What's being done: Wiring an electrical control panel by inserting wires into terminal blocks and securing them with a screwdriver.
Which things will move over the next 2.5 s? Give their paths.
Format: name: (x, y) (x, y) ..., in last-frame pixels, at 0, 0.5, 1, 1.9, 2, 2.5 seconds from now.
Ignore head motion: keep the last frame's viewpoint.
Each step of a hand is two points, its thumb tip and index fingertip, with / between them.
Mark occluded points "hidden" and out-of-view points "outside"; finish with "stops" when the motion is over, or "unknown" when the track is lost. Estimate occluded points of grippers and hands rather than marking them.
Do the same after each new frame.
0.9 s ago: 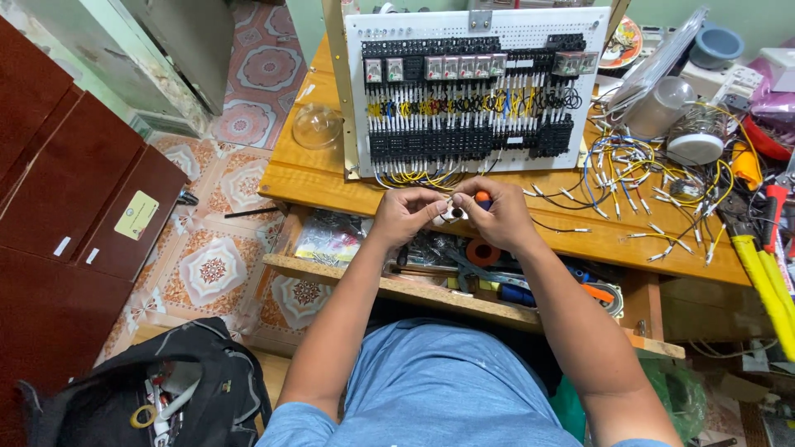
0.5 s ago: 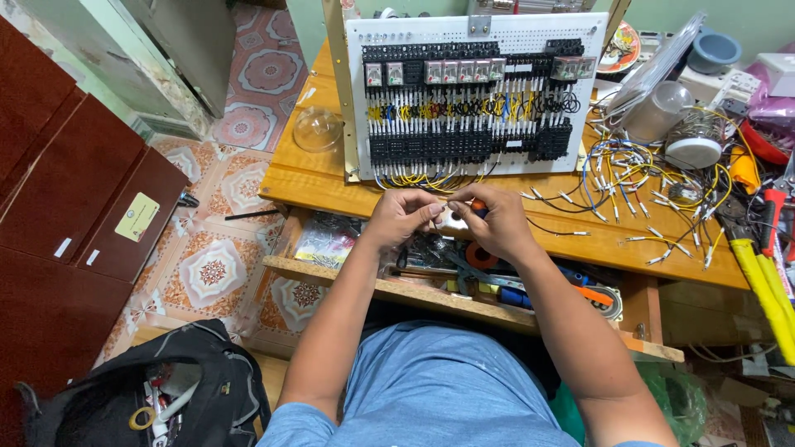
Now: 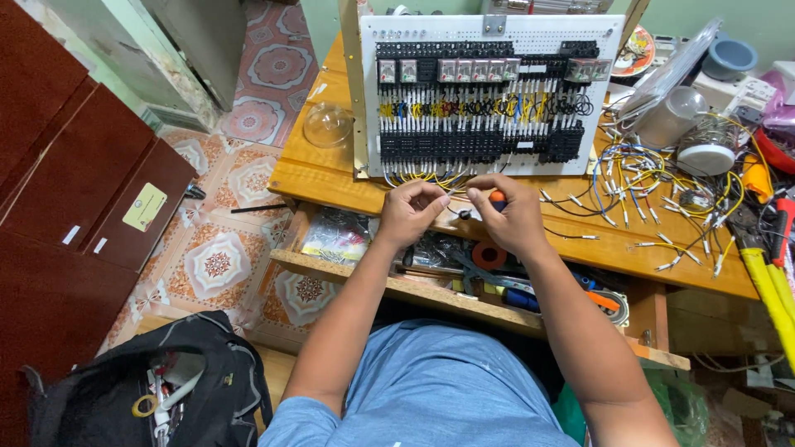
blue screwdriver with orange cap: (497, 199) (506, 196) (502, 197) (487, 199) (486, 197) (460, 180)
thin insulated wire: (458, 196) (449, 190) (450, 190) (445, 187) (442, 186) (438, 185)
left hand: (447, 198)/(445, 193) (414, 179)/(412, 185) (416, 181)/(413, 189) stops
right hand: (469, 192)/(465, 183) (481, 186)/(476, 180) (476, 187)/(473, 182) (474, 212)/(463, 193) (469, 209)/(462, 186) (445, 190)/(459, 181)

